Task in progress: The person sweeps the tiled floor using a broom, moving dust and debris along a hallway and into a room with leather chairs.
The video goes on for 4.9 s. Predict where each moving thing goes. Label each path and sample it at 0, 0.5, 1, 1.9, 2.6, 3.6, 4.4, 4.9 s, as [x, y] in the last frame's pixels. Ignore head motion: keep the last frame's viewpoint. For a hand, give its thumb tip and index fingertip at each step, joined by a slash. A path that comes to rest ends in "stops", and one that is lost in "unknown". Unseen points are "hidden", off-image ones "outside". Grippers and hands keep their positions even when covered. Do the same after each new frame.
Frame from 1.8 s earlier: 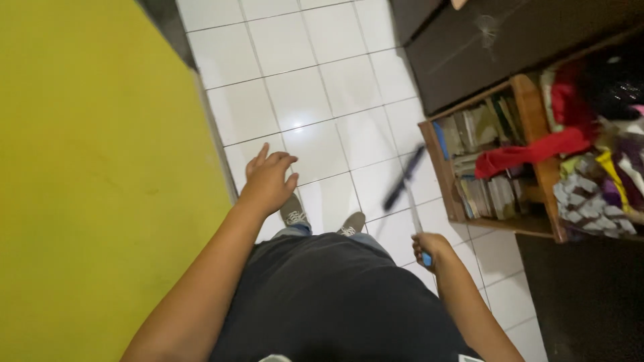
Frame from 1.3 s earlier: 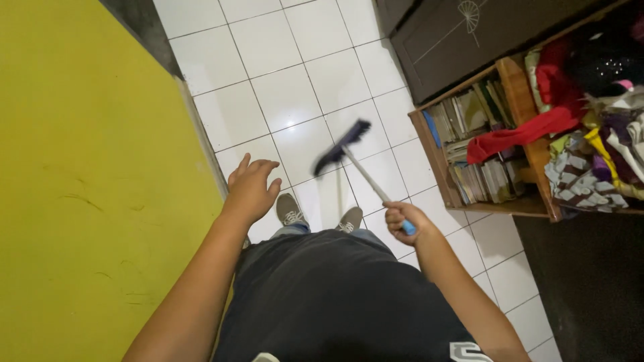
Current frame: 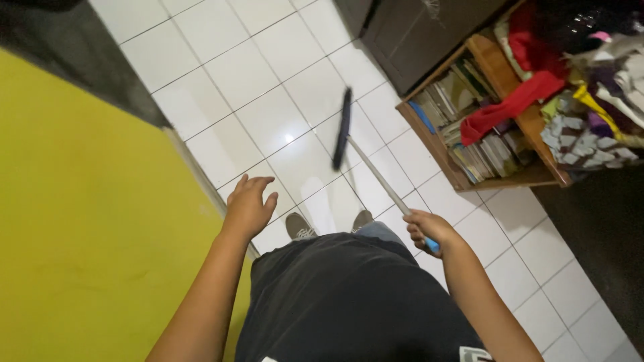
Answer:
broom with dark bristles and gray handle: [371, 168] [466, 229] [457, 163] [469, 153] [386, 129] [324, 126] [270, 141] [268, 191]
left hand: [275, 195]/[272, 180] [340, 178]/[337, 163] [393, 174]/[385, 159] [404, 182]/[390, 167] [333, 167]/[322, 154] [280, 169]/[269, 158] [233, 200]/[220, 190] [212, 208]/[200, 199]
right hand: [405, 217]/[402, 212] [466, 249]/[469, 252] [491, 210]/[484, 201] [510, 189]/[501, 193] [422, 162]/[422, 164] [375, 157]/[369, 155] [328, 156]/[327, 154] [304, 164]/[306, 165]

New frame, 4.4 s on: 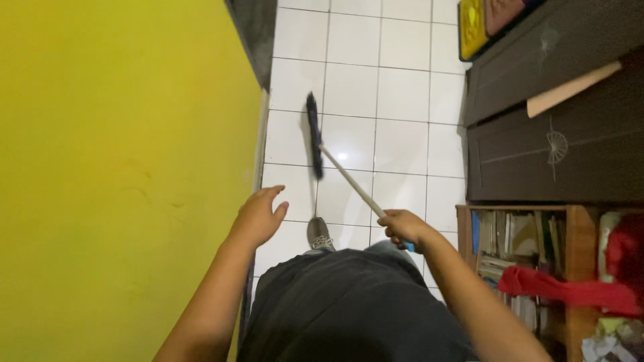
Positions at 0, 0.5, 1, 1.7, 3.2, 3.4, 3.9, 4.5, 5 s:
broom with dark bristles and gray handle: [344, 174] [312, 210] [350, 95] [382, 87] [374, 104] [390, 127] [409, 33] [433, 92] [483, 81]
left hand: [285, 204]/[281, 187] [266, 199]/[262, 183] [290, 179]/[278, 167] [337, 138]/[321, 133] [357, 140]/[339, 136] [367, 110]/[349, 102] [365, 119]/[346, 115] [389, 94]/[371, 93] [421, 60]/[416, 54]
right hand: [382, 222]/[381, 217] [357, 212]/[357, 212] [388, 128]/[386, 126] [423, 104]/[419, 100] [439, 97]/[425, 102] [445, 120]/[432, 121] [448, 70]/[439, 63] [490, 97]/[479, 96] [517, 156]/[511, 168]

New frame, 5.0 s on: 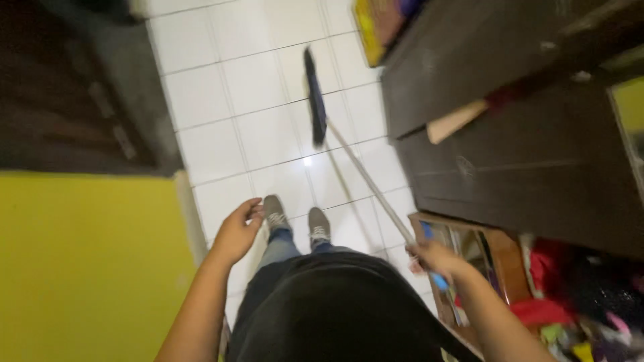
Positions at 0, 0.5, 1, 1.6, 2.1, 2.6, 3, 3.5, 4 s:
broom with dark bristles and gray handle: [358, 165] [393, 220] [401, 208] [333, 150] [349, 198] [331, 132] [374, 208] [333, 159] [361, 166]
left hand: [262, 214]/[261, 198] [312, 175]/[312, 163] [263, 160]/[268, 149] [230, 154]/[236, 142] [211, 156]/[216, 146] [216, 137]/[222, 127] [232, 149]/[239, 141] [229, 143]/[236, 133] [212, 149]/[216, 136]
right hand: [407, 244]/[407, 253] [393, 243]/[400, 253] [410, 273]/[411, 278] [357, 209]/[356, 215] [352, 224]/[353, 232] [351, 192]/[353, 194] [376, 253]/[381, 260] [354, 230]/[361, 224] [349, 193]/[352, 199]

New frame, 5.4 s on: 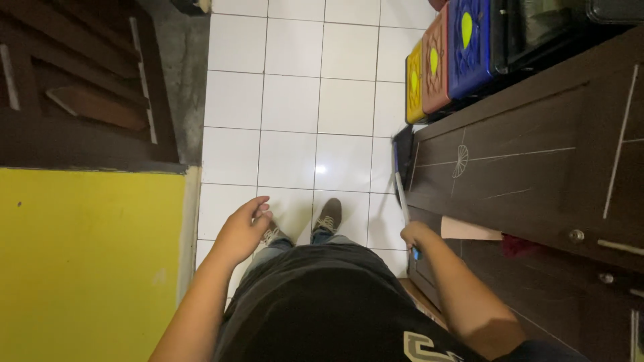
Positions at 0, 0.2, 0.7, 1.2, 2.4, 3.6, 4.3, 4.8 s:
broom with dark bristles and gray handle: [401, 188] [402, 191] [402, 194] [371, 160] [399, 182] [398, 197] [333, 155] [278, 226]
left hand: [269, 214]/[266, 202] [269, 220]/[264, 205] [268, 219]/[264, 204] [268, 219]/[263, 204] [259, 225]/[253, 210] [264, 230]/[250, 198] [246, 239]/[238, 215] [197, 234]/[192, 215]
right hand: [409, 248]/[411, 249] [411, 248]/[413, 251] [411, 253]/[413, 250] [389, 195]/[398, 202] [389, 228]/[392, 230] [406, 249]/[402, 244] [364, 193]/[370, 191] [341, 239]/[339, 229]

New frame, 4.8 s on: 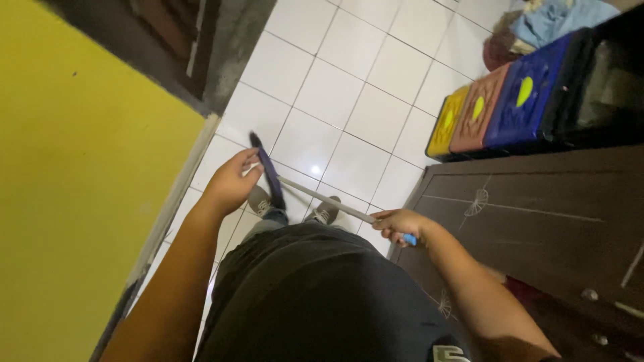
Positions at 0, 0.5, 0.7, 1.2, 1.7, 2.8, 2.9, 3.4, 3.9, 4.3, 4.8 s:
broom with dark bristles and gray handle: [315, 195] [355, 127] [328, 138] [245, 165] [265, 109] [222, 137] [210, 149] [255, 97] [204, 120] [252, 79] [344, 2]
left hand: [260, 169]/[256, 150] [218, 194]/[213, 178] [198, 190]/[194, 177] [167, 159]/[166, 144] [156, 167]/[156, 154] [156, 165]/[156, 154] [155, 159]/[155, 146] [114, 172]/[115, 162] [132, 166]/[131, 157] [178, 111]/[172, 103] [238, 66]/[228, 61]
right hand: [376, 227]/[371, 219] [385, 176]/[389, 164] [361, 175]/[366, 164] [295, 181]/[296, 180] [295, 153]/[301, 157] [278, 168]/[281, 167] [263, 172]/[266, 175] [288, 145]/[295, 140] [257, 134]/[260, 142] [304, 88]/[307, 89] [376, 31]/[378, 30]

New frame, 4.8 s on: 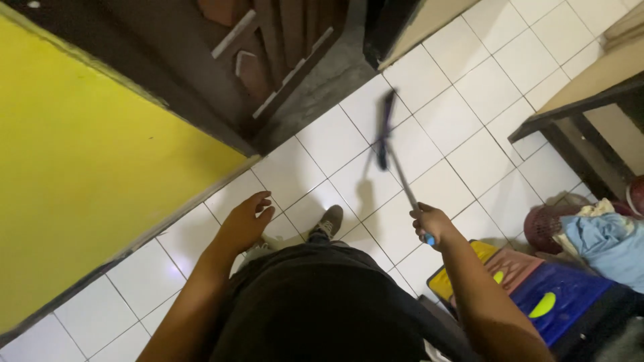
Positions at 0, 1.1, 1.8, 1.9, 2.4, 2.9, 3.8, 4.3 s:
broom with dark bristles and gray handle: [399, 171] [385, 148] [330, 124] [337, 119] [318, 99] [413, 90] [452, 85] [425, 107]
left hand: [272, 210]/[269, 194] [279, 160]/[278, 146] [239, 113]/[242, 103] [236, 113]/[239, 102] [262, 93]/[262, 85] [318, 84]/[315, 76] [371, 77]/[365, 70] [383, 83]/[378, 77]
right hand: [413, 213]/[417, 206] [415, 193]/[409, 189] [361, 157]/[357, 161] [360, 152]/[357, 152] [363, 134]/[355, 134] [437, 128]/[430, 136] [479, 113]/[474, 118] [478, 152]/[469, 151]

